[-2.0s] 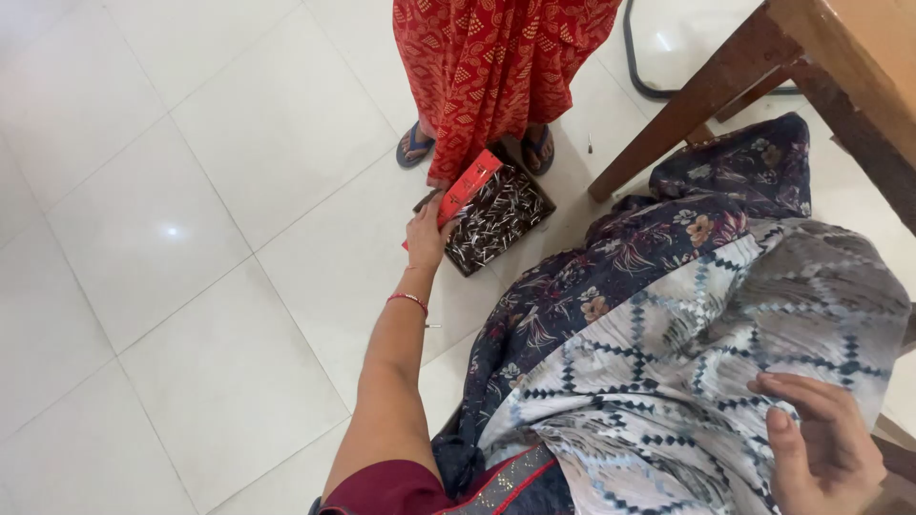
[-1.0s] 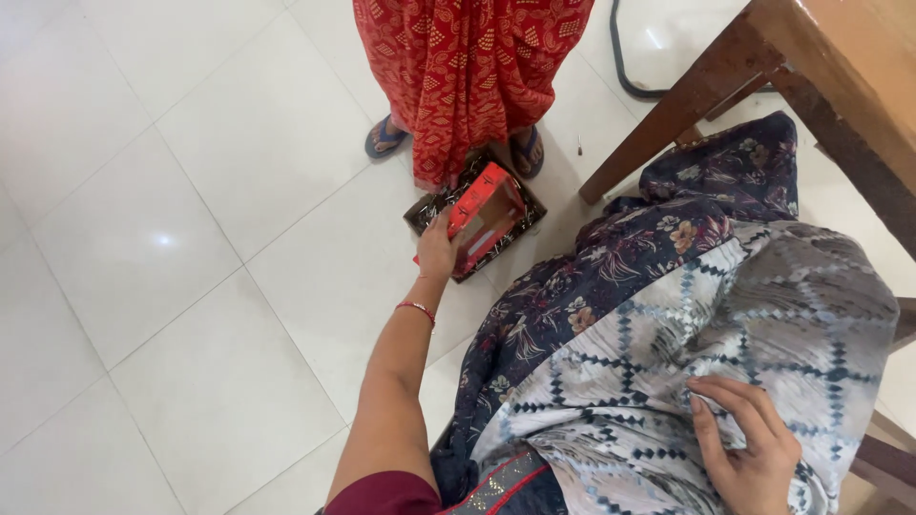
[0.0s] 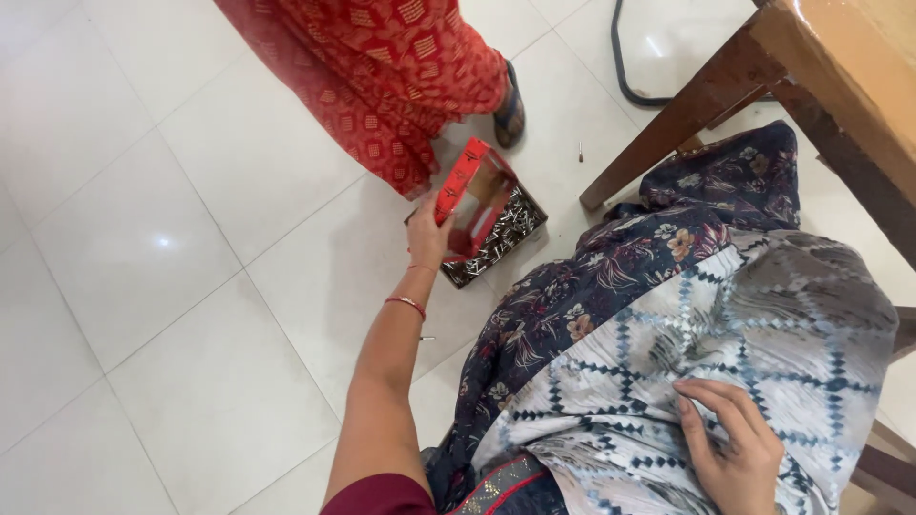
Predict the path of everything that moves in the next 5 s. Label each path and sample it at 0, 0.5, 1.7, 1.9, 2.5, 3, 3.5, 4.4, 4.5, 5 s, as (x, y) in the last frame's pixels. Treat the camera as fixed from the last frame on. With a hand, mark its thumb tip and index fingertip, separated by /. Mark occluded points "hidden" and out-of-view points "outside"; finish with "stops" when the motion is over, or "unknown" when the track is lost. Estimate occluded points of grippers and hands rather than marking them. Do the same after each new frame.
empty red cardboard tray with white patch: (472, 200) (444, 193) (677, 339) (687, 401) (683, 399) (696, 401) stops
left hand: (455, 214)/(436, 190) (433, 202)/(409, 181) (611, 310)/(603, 262) (629, 362)/(633, 302) (599, 358)/(594, 291) outside outside outside outside outside
right hand: (685, 401)/(686, 386) (687, 395)/(689, 380) (809, 429)/(844, 397) (842, 502)/(899, 475) outside outside outside outside outside outside

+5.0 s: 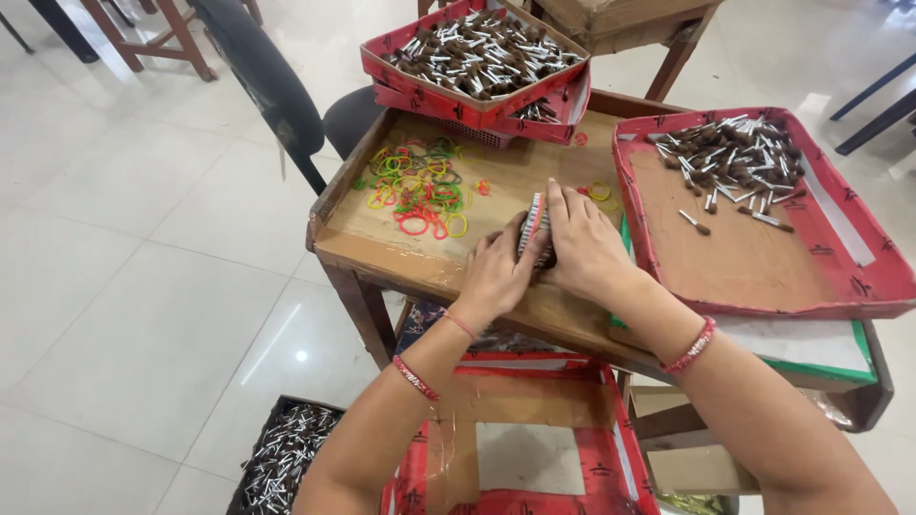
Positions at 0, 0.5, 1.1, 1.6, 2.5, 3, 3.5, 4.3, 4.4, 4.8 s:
orange-red rubber band: (537, 219) (539, 225) (535, 230) (552, 262) hidden hidden hidden hidden hidden hidden
yellow-green rubber band: hidden hidden hidden hidden hidden hidden hidden (533, 256) (532, 262) (550, 246)
left hand: (536, 233)/(515, 209) (519, 236)/(516, 223) (527, 254)/(512, 216) (474, 196)/(462, 194) (527, 247)/(525, 210) (520, 245)/(511, 212) (520, 255)/(506, 203) (497, 173)/(497, 188) (475, 172)/(475, 189) (474, 198)/(457, 208)
right hand: (539, 271)/(558, 181) (535, 270)/(566, 196) (535, 267)/(557, 204) (539, 292)/(552, 208) (524, 276)/(559, 204) (520, 276)/(551, 201) (524, 271)/(545, 204) (527, 289)/(549, 202) (522, 286)/(552, 201) (527, 264)/(578, 195)

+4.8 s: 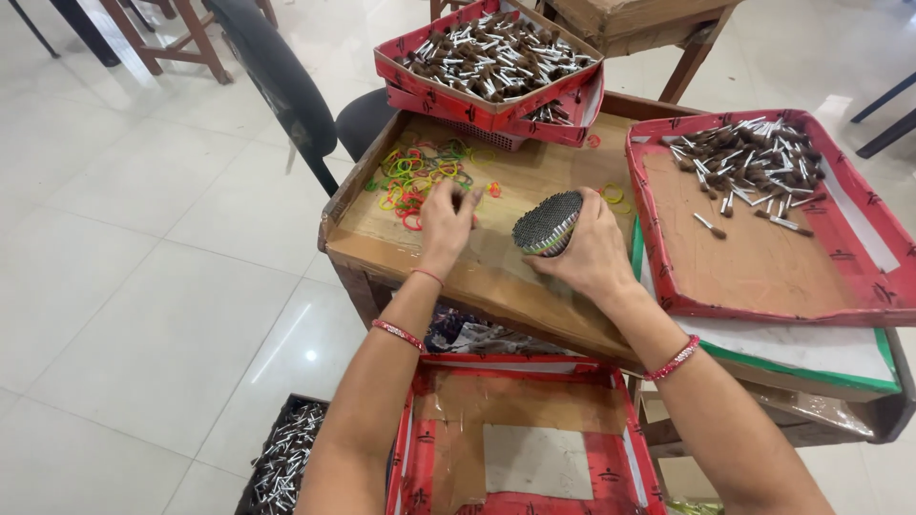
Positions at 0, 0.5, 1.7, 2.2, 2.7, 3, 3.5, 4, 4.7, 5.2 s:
large bundle of brush heads: (551, 225) (546, 232) (529, 239) (536, 235) (548, 220) (549, 215) (547, 217) (533, 223) (536, 220) (528, 220)
yellow-green rubber band: (554, 240) (532, 247) (505, 248) (517, 252) (528, 221) (532, 216) (527, 210) (533, 220) (529, 215) (448, 244)
left hand: (480, 192)/(463, 201) (483, 189)/(464, 181) (492, 235)/(486, 227) (456, 198)/(449, 198) (487, 187)/(483, 189) (417, 171)/(418, 177) (531, 226)/(533, 198) (451, 194)/(443, 186) (528, 226)/(525, 199) (456, 200)/(451, 188)
right hand: (531, 257)/(583, 190) (536, 275)/(565, 188) (518, 274)/(545, 185) (527, 275)/(543, 188) (536, 249)/(574, 168) (537, 247)/(572, 162) (529, 252)/(562, 178) (530, 258)/(541, 173) stops

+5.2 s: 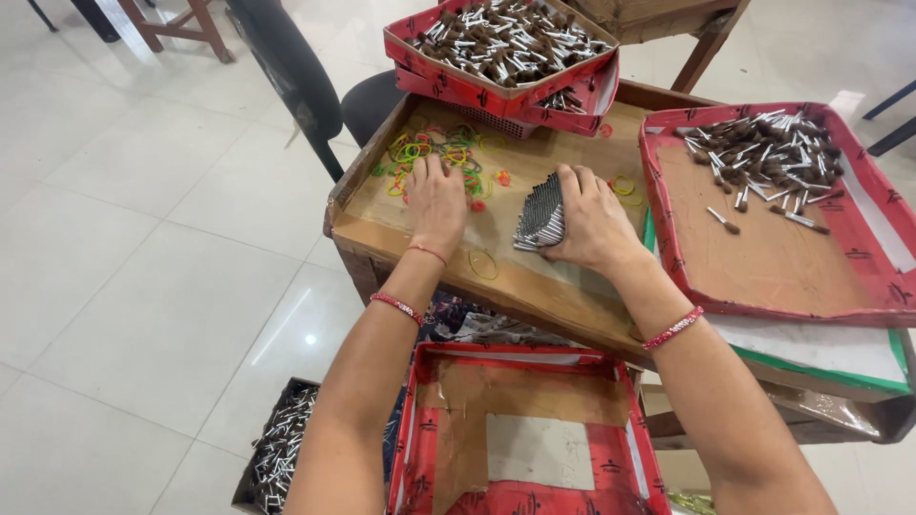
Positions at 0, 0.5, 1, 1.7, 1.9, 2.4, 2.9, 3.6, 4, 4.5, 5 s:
empty red cardboard tray with white patch: (528, 435) (528, 435) (528, 435) (528, 435) (528, 435) (528, 435) (528, 435) (545, 442) (533, 453) (533, 459) (524, 443)
large bundle of brush heads: (544, 215) (549, 222) (545, 217) (560, 202) (561, 202) (567, 213) (566, 217) (564, 197) (566, 194) (573, 201) (573, 201)
handful of brush heads: hidden hidden hidden hidden hidden hidden hidden hidden hidden (588, 254) (527, 373)
left hand: (469, 193)/(465, 180) (532, 154)/(570, 170) (505, 269)/(504, 246) (521, 191)/(524, 182) (513, 187)/(523, 186) (529, 200)/(537, 190) (463, 257)/(491, 248) (423, 417)/(415, 384) (413, 424)/(410, 393) (426, 392)/(405, 346) (549, 417)/(544, 339)
right hand: (546, 255)/(564, 166) (546, 255)/(557, 163) (540, 265)/(546, 165) (526, 255)/(555, 190) (524, 251)/(565, 187) (594, 218)/(598, 207) (552, 280)/(566, 224) (551, 269)/(555, 239) (542, 265)/(555, 234) (575, 251)/(568, 239) (516, 368)/(507, 361)

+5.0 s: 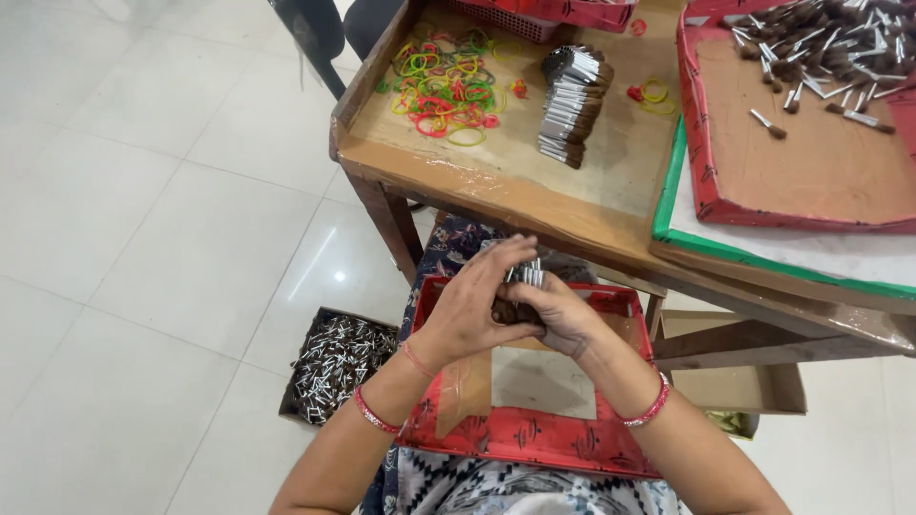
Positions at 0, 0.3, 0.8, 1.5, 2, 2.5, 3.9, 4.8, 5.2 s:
handful of brush heads: (520, 289) (513, 312) (501, 297) (500, 291) (508, 286) (500, 288) (534, 307) hidden hidden
left hand: (540, 329)/(532, 250) (524, 348)/(537, 286) (462, 255)/(484, 241) (461, 253)/(481, 238) (508, 292)/(499, 280) (462, 251)/(476, 236) (543, 265)/(536, 239) (554, 284)/(550, 250) (541, 275)/(539, 251)
right hand: (512, 287)/(503, 281) (499, 305)/(489, 283) (526, 269)/(495, 259) (530, 263)/(498, 261) (533, 260)/(508, 254) (522, 261)/(500, 257) (532, 268)/(505, 247) (556, 283)/(535, 272) (548, 280)/(529, 261)

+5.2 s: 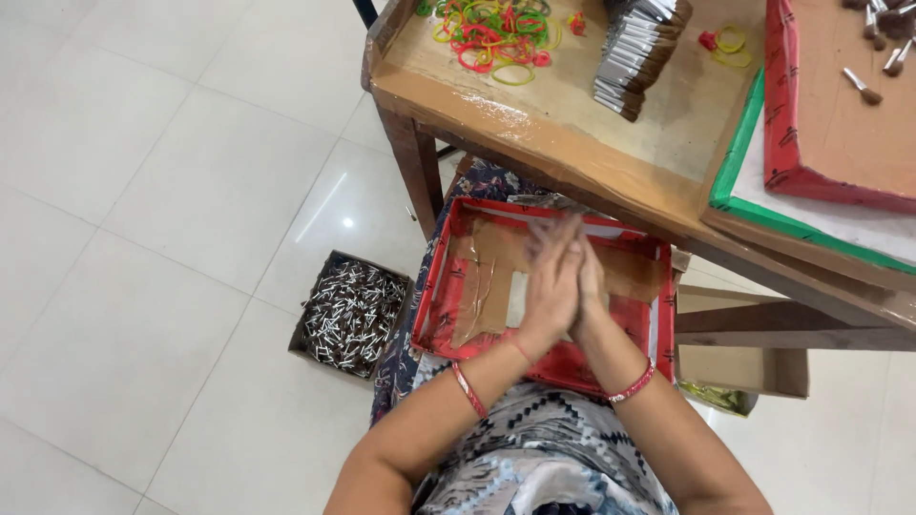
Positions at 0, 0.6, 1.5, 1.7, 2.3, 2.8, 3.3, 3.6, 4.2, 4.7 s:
left hand: (568, 237)/(568, 212) (555, 232)/(552, 204) (557, 236)/(562, 215) (567, 241)/(571, 218) (559, 236)/(561, 216) (562, 242)/(565, 217) (578, 247)/(579, 215) (574, 244)/(575, 219) (554, 227)/(553, 203) (560, 222)/(558, 194)
right hand: (574, 243)/(554, 222) (558, 245)/(535, 232) (555, 244)/(531, 234) (572, 250)/(548, 237) (569, 250)/(541, 232) (575, 241)/(555, 220) (585, 247)/(567, 218) (575, 238)/(550, 221) (565, 240)/(536, 230) (570, 237)/(546, 222)

